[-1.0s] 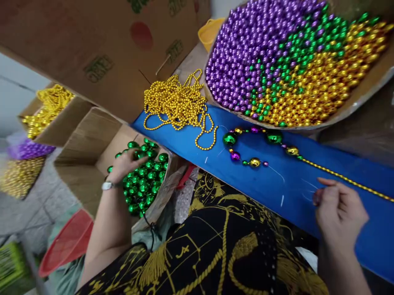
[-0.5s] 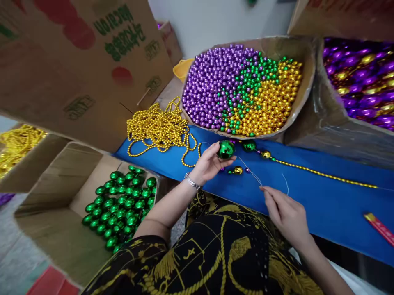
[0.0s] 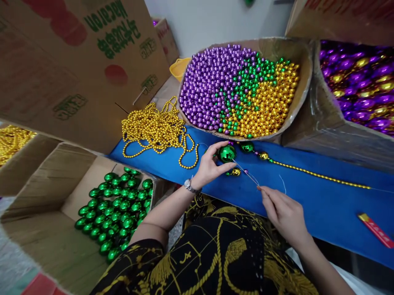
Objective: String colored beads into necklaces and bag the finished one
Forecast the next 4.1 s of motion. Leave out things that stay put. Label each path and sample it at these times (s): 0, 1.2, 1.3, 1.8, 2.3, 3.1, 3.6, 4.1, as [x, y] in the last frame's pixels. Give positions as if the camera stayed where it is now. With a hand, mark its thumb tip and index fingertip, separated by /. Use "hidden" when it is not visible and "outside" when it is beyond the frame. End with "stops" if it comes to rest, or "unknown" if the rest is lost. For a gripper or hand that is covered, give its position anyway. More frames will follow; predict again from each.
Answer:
long beading needle: [249, 175] [255, 180] [255, 179] [268, 151] [284, 159] [266, 157] [267, 159] [302, 191]
large green oval bead: [227, 153] [243, 170] [244, 168] [274, 169] [289, 175] [276, 175] [278, 176] [290, 180]
small gold bead: hidden hidden hidden hidden hidden [264, 140] [268, 146] [314, 169]
left hand: [236, 166]/[228, 144] [244, 175]/[239, 154] [245, 174]/[240, 154] [251, 128]/[254, 124] [254, 135]/[260, 136] [265, 140]/[265, 136] [270, 146]/[271, 141] [322, 164]/[317, 158]
right hand: [263, 196]/[257, 188] [259, 188]/[256, 182] [260, 186]/[256, 181] [278, 182]/[275, 187] [292, 188]/[287, 190] [284, 190]/[281, 187] [288, 193]/[284, 188] [301, 190]/[294, 192]

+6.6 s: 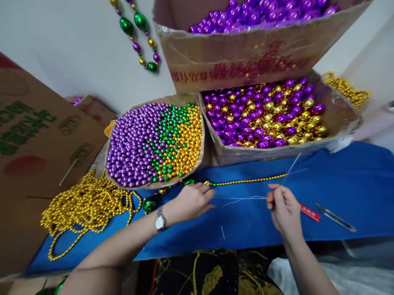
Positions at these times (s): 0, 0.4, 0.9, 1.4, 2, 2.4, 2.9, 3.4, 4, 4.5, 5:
partly strung bead necklace: [150, 205] [117, 220] stops
long beading needle: [291, 170] [261, 181] [248, 182] [225, 188] [222, 195] [218, 181] [211, 184] [211, 180] [228, 178] [235, 171] [218, 172]
purple oval bead: hidden hidden [238, 135] [203, 172] [206, 187] [230, 193] [224, 196] [224, 192] [240, 192] [246, 186] [230, 188]
small green bead: hidden hidden hidden hidden hidden hidden [176, 153] [196, 172] [234, 184] [240, 178] [223, 179]
left hand: [212, 204]/[211, 195] [253, 131]/[255, 126] [242, 139]/[246, 129] [200, 168]/[205, 164] [212, 194]/[212, 180] [172, 155]/[175, 153] [176, 156]/[178, 153] [194, 174]/[200, 168] [231, 122]/[235, 119] [234, 118]/[240, 113] [202, 156]/[200, 151]
right hand: [275, 190]/[269, 188] [260, 199]/[252, 195] [256, 202]/[249, 196] [239, 208]/[233, 201] [232, 208]/[226, 203] [236, 207]/[233, 201] [231, 208]/[227, 203] [232, 204]/[227, 199] [246, 200]/[241, 199] [251, 196]/[246, 193] [236, 200]/[232, 193]

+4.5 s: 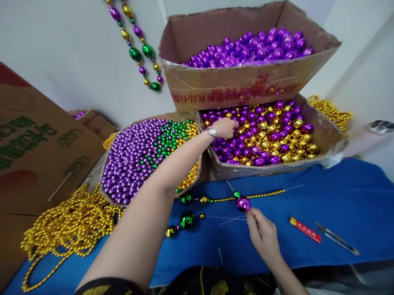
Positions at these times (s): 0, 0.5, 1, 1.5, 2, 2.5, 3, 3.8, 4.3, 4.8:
long beading needle: [231, 188] [215, 188] [207, 194] [211, 196] [219, 216] [220, 192] [198, 189] [197, 191] [204, 190] [200, 190]
purple oval bead: [243, 204] [227, 205] [219, 209] [219, 210] [216, 210] [224, 212] [214, 214] [213, 216] [221, 215] [218, 216]
small green bead: [236, 195] [220, 196] [211, 200] [213, 200] [217, 202] [222, 204] [208, 205] [207, 207] [215, 206] [212, 206]
gold oval bead: hidden [201, 175] [193, 184] [197, 192] [200, 198] [220, 195] [203, 196] [200, 198] [208, 196] [206, 197]
small green bead: hidden hidden hidden hidden hidden hidden [179, 179] [185, 188] [173, 173] hidden
left hand: [230, 135]/[236, 130] [199, 173]/[197, 168] [192, 184]/[190, 176] [203, 199]/[193, 183] [208, 209]/[197, 185] [175, 171]/[177, 167] [176, 178]/[180, 175] [183, 189]/[186, 183] [176, 177]/[177, 170] [156, 187]/[160, 188]
right hand: [248, 215]/[243, 212] [233, 219]/[229, 212] [226, 224]/[221, 215] [224, 221]/[222, 213] [217, 220]/[218, 217] [223, 220]/[224, 219] [219, 225]/[218, 224] [220, 226]/[219, 226] [224, 227]/[224, 225] [223, 228]/[223, 225]

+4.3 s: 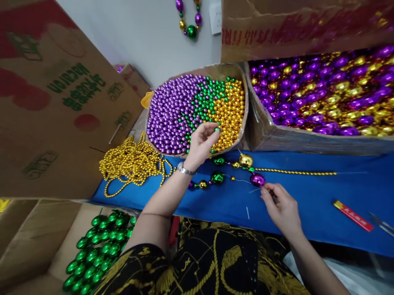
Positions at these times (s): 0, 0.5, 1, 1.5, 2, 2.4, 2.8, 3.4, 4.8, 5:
partly strung bead necklace: [190, 182] [190, 182] [190, 182] [190, 182] [190, 182] [190, 182] [190, 182] [175, 176] stops
long beading needle: [241, 154] [236, 153] [229, 156] [231, 157] [232, 159] [234, 162] [264, 179] [342, 159] [240, 184] [212, 189]
purple oval bead: [257, 179] [254, 179] [248, 181] [249, 182] [251, 182] [252, 182] [256, 189] hidden [205, 183] [205, 183]
small green bead: [252, 170] [248, 170] [241, 172] [242, 173] [244, 173] [245, 174] hidden hidden [212, 185] [212, 185]
gold oval bead: [246, 161] [242, 161] [234, 163] [236, 164] [237, 165] [238, 167] [250, 174] [245, 190] [219, 185] [219, 185]
small purple bead: hidden hidden [209, 145] [224, 150] [226, 151] [231, 160] [243, 175] [254, 191] [229, 184] [229, 184]
left hand: [221, 133]/[221, 126] [194, 143]/[197, 145] [209, 146]/[212, 142] [224, 149]/[226, 148] [226, 150]/[228, 149] [234, 160]/[234, 156] [263, 174]/[265, 175] [248, 194]/[250, 188] unknown
right hand: [261, 190]/[259, 189] [259, 190]/[257, 188] [254, 191]/[252, 190] [257, 192]/[255, 191] [259, 192]/[256, 191] [258, 191]/[258, 186] [267, 191]/[261, 180] [322, 182]/[317, 185] [246, 197]/[240, 191] [228, 206]/[221, 201]

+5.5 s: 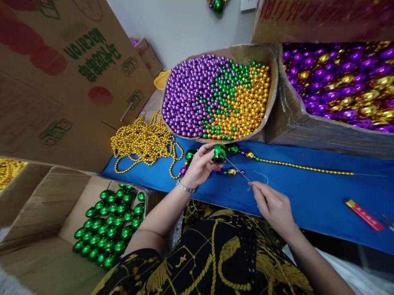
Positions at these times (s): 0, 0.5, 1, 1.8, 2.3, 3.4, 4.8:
long beading needle: [238, 170] [244, 177] [246, 181] [253, 154] [256, 151] [271, 183] [279, 152]
large green oval bead: [219, 153] [230, 164] [238, 170] [260, 171] [261, 169] [259, 172] [263, 183]
small gold bead: hidden hidden hidden hidden [249, 136] [266, 162] hidden
left hand: [215, 151]/[216, 145] [234, 175]/[223, 150] [240, 182]/[226, 147] [252, 123]/[256, 123] [250, 133]/[254, 130] [272, 164]/[271, 154] [289, 109]/[287, 104]
right hand: [254, 190]/[247, 184] [252, 187]/[247, 183] [252, 187]/[247, 183] [270, 185]/[267, 184] [275, 186]/[272, 183] [275, 187]/[271, 184] [287, 176]/[281, 173]

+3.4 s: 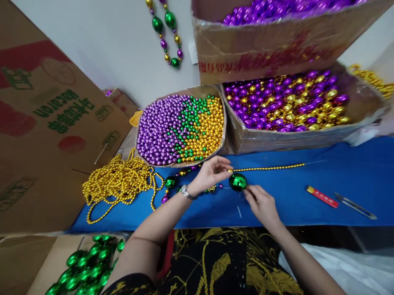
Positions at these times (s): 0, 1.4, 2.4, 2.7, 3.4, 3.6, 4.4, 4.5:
long beading needle: [243, 189] [239, 161] [236, 170] [237, 170] [229, 155] [229, 157] [240, 155] [245, 155]
large green oval bead: [238, 182] [245, 191] stops
small gold bead: [231, 172] hidden [252, 202] stops
purple oval bead: hidden [229, 132] [226, 150] [229, 157] [237, 169] [237, 170] [247, 168] [250, 165]
small green bead: hidden hidden hidden hidden [210, 130] [217, 141] [234, 139] [237, 140]
left hand: [233, 172]/[232, 164] [229, 129]/[229, 125] [232, 155]/[221, 141] [233, 162]/[224, 142] [209, 129]/[211, 129] [216, 138]/[219, 138] [238, 140]/[236, 139] [244, 141]/[245, 137]
right hand: [247, 192]/[244, 190] [248, 180]/[244, 178] [244, 183]/[239, 181] [243, 181]/[239, 178] [243, 180]/[240, 178] [243, 181]/[240, 178] [253, 178]/[249, 175] [256, 176]/[252, 174]

